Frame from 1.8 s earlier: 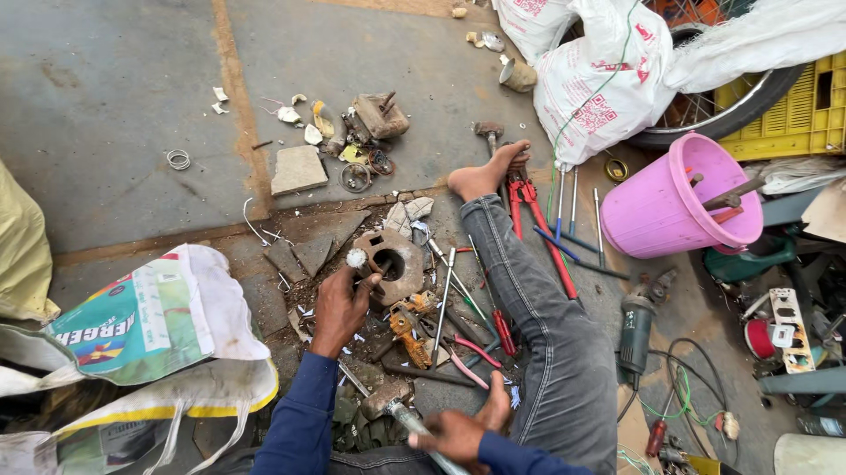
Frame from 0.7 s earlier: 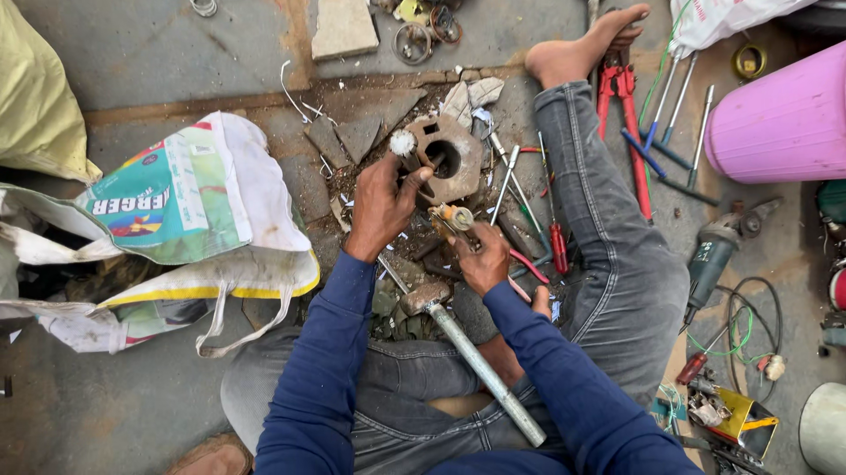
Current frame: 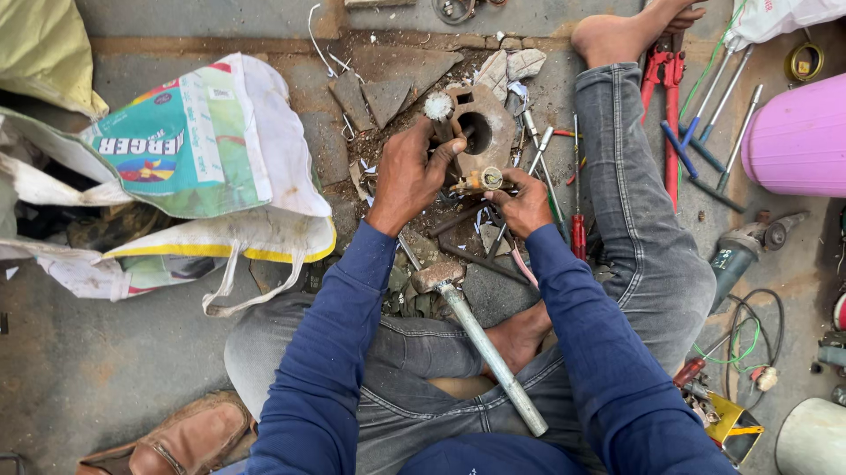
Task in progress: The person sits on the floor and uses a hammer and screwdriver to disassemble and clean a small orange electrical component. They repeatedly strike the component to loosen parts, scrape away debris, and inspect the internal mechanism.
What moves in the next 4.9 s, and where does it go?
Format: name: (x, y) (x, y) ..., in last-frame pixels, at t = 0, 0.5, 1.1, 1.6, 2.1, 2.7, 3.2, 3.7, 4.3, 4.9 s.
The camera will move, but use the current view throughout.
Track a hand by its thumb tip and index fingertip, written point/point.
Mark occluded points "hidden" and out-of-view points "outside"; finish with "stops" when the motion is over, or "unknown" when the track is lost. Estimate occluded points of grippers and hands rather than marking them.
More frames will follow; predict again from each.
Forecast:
steel-handled hammer: (478, 340) (478, 340) (478, 340) (478, 340) (490, 356) (598, 395) (549, 304) (543, 317) (551, 307) (477, 342)
metal chisel with flared head: (446, 119) (445, 131) (443, 157) (455, 191) (464, 194) (469, 180) (468, 175) (470, 174) (473, 172) (393, 144)
orange component with round cap: (478, 182) (480, 183) (480, 183) (490, 185) (491, 195) stops
left hand: (464, 144)/(444, 138) (466, 153)/(449, 140) (464, 168)/(453, 150) (450, 195)/(464, 172) (448, 193)/(469, 178) (448, 183)/(473, 149) (457, 180)/(475, 144) (464, 189)/(488, 162) (467, 175)/(487, 166) (404, 151)/(379, 128)
right hand: (486, 193)/(489, 176) (485, 194)/(490, 179) (485, 197)/(490, 181) (494, 199)/(512, 180) (453, 321)/(456, 318) (585, 342)/(587, 298) (577, 268)/(583, 226) (565, 276)/(552, 240) (554, 286)/(557, 242) (455, 327)/(457, 329)

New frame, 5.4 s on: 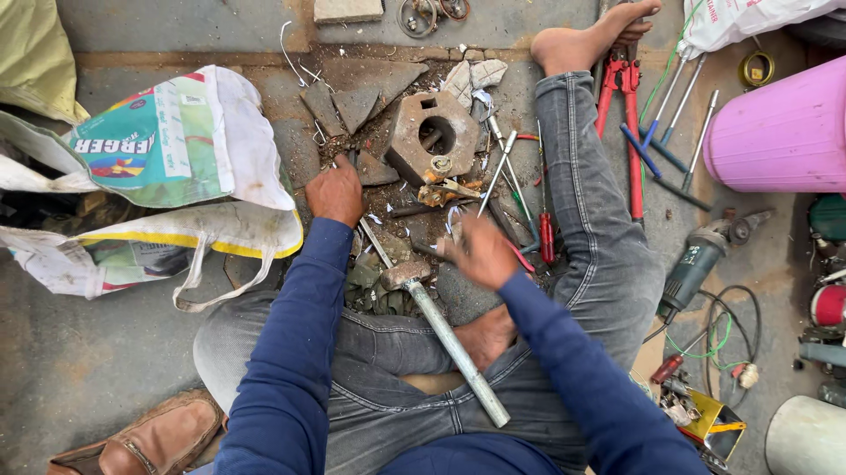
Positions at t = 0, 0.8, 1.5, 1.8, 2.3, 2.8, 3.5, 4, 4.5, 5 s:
metal chisel with flared head: (358, 164) (357, 192) stops
orange component with round cap: (447, 189) (464, 196) (451, 194) (448, 192) (435, 174) (391, 152) (426, 188) (438, 200) stops
small flat metal strip: hidden hidden (456, 210) (451, 209) (439, 205) (468, 175) hidden hidden hidden hidden
left hand: (348, 178)/(341, 156) (451, 233)/(443, 200) (441, 203)/(444, 189) (438, 198)/(441, 186) (423, 183)/(423, 168) (381, 152)/(378, 139) (405, 173)/(416, 167) (431, 198)/(446, 187) (420, 197)/(448, 204) (419, 194)/(450, 203)
right hand: (439, 245)/(450, 216) (484, 209)/(494, 190) (496, 202)/(488, 195) (445, 228)/(453, 209) (445, 227)/(448, 218) (474, 180)/(465, 185) (481, 212)/(477, 198) (468, 210)/(465, 192) (471, 207)/(465, 191) (476, 202)/(463, 193)

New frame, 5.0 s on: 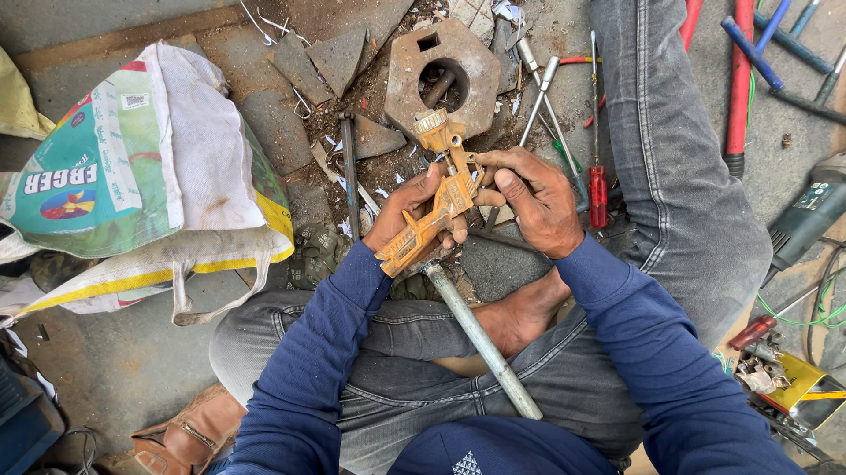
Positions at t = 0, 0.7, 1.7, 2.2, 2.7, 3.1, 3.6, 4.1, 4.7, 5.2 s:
orange component with round cap: (438, 198) (432, 199) (443, 211) (450, 222) (458, 230) (464, 161) (436, 170) (437, 173) (440, 171) (457, 182)
left hand: (428, 164)/(471, 167) (421, 162)/(470, 175) (449, 181)/(491, 182) (456, 193)/(505, 203) (465, 193)/(497, 228) (415, 162)/(459, 175) (422, 168)/(439, 165) (420, 165)/(442, 168) (440, 176)/(438, 159) (454, 188)/(451, 163)
right hand: (498, 173)/(482, 157) (500, 173)/(476, 169) (512, 160)/(496, 145) (511, 160)/(492, 147) (503, 176)/(486, 164) (551, 136)/(518, 144) (496, 190)/(506, 142) (504, 192)/(508, 147) (487, 224)/(501, 168) (482, 239)/(495, 178)

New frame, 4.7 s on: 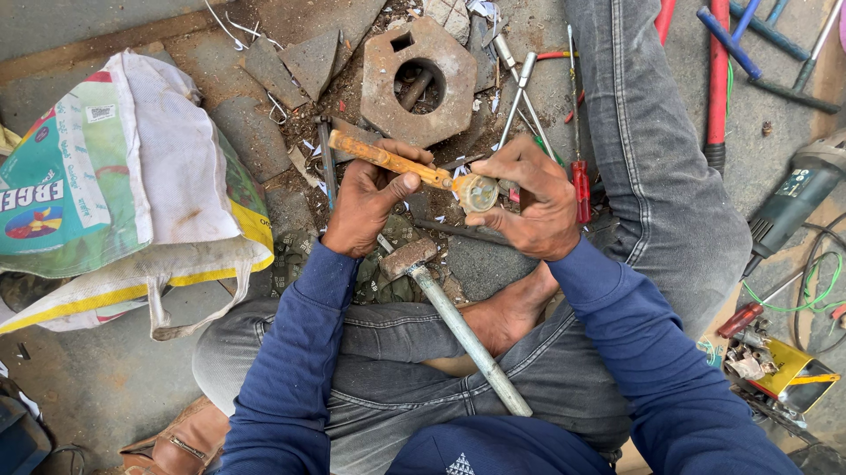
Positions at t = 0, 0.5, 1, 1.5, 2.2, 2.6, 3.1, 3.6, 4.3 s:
orange component with round cap: (419, 172) (436, 182) (451, 191) (455, 198) (455, 188) (436, 171) (428, 182) (433, 174) (437, 170)
left hand: (420, 176)/(418, 159) (435, 188)/(432, 163) (450, 201)/(460, 191) (459, 211)/(472, 205) (448, 199)/(451, 189) (395, 165)/(407, 146) (396, 174)/(411, 148) (403, 163)/(384, 103) (401, 146)/(388, 103)
right hand: (467, 224)/(479, 168) (463, 240)/(472, 177) (466, 241)/(476, 179) (461, 243)/(471, 184) (468, 225)/(482, 171) (517, 164)/(502, 142) (506, 157)/(481, 178) (478, 159)/(465, 184) (464, 159)/(443, 177)

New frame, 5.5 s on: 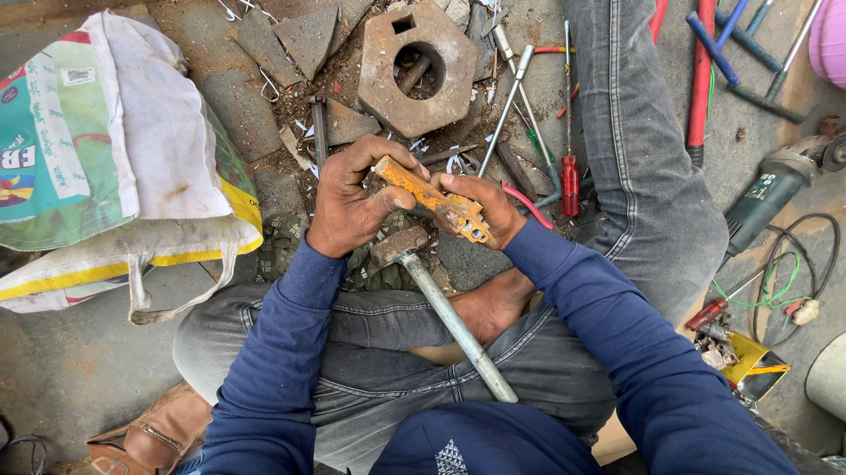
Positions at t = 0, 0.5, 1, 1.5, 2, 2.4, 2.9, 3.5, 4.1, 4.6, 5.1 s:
orange component with round cap: (434, 201) (430, 196) (418, 183) (420, 183) (414, 157) (409, 135) (417, 129) (416, 124) (436, 177) (430, 168) (389, 153)
left hand: (412, 202)/(411, 164) (406, 194)/(406, 155) (385, 172)/(388, 141) (386, 173)/(389, 142) (358, 129)/(361, 133) (327, 109)/(345, 114) (331, 114)/(354, 101) (331, 114)/(358, 99) (401, 175)/(426, 147) (384, 155)/(398, 129) (344, 119)/(333, 73)
right hand: (450, 177)/(432, 199) (448, 179)/(427, 195) (443, 180)/(435, 209) (445, 180)/(437, 209) (463, 164)/(431, 183) (482, 153)/(427, 180) (483, 145)/(435, 165) (487, 144)/(455, 122) (462, 157)/(434, 171) (455, 160)/(428, 179) (472, 158)/(420, 199)

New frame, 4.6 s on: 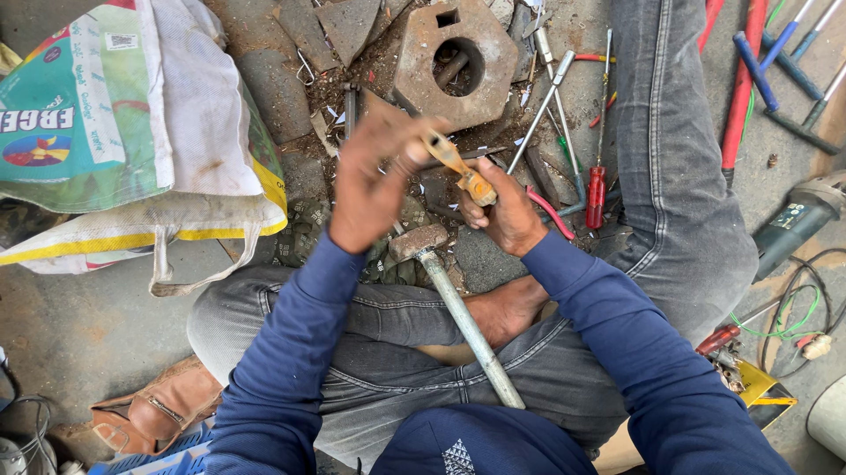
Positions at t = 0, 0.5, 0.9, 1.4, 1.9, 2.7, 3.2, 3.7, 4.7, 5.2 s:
orange component with round cap: (459, 166) (423, 147) (430, 150) (437, 150) (431, 144) (505, 188) (461, 160) (315, 87) (362, 113) (345, 114)
red-handled screwdriver: (600, 148) (600, 148) (600, 148) (600, 148) (600, 148) (600, 148) (600, 148) (600, 148) (591, 162) (479, 287)
left hand: (425, 146)/(440, 122) (385, 107)/(377, 61) (401, 120)/(372, 59) (424, 131)/(373, 56) (402, 119)/(351, 44) (465, 284)/(498, 159) (476, 193)/(465, 142) (347, 123)/(337, 72) (387, 144)/(382, 79) (432, 150)/(382, 108)
right hand: (486, 160)/(456, 177) (506, 159)/(446, 196) (528, 150)/(465, 208) (525, 144)/(464, 207) (539, 185)/(494, 151) (482, 231)/(527, 195) (621, 144)/(627, 118) (543, 198)/(542, 188) (568, 193)/(591, 157) (517, 359)/(515, 305)

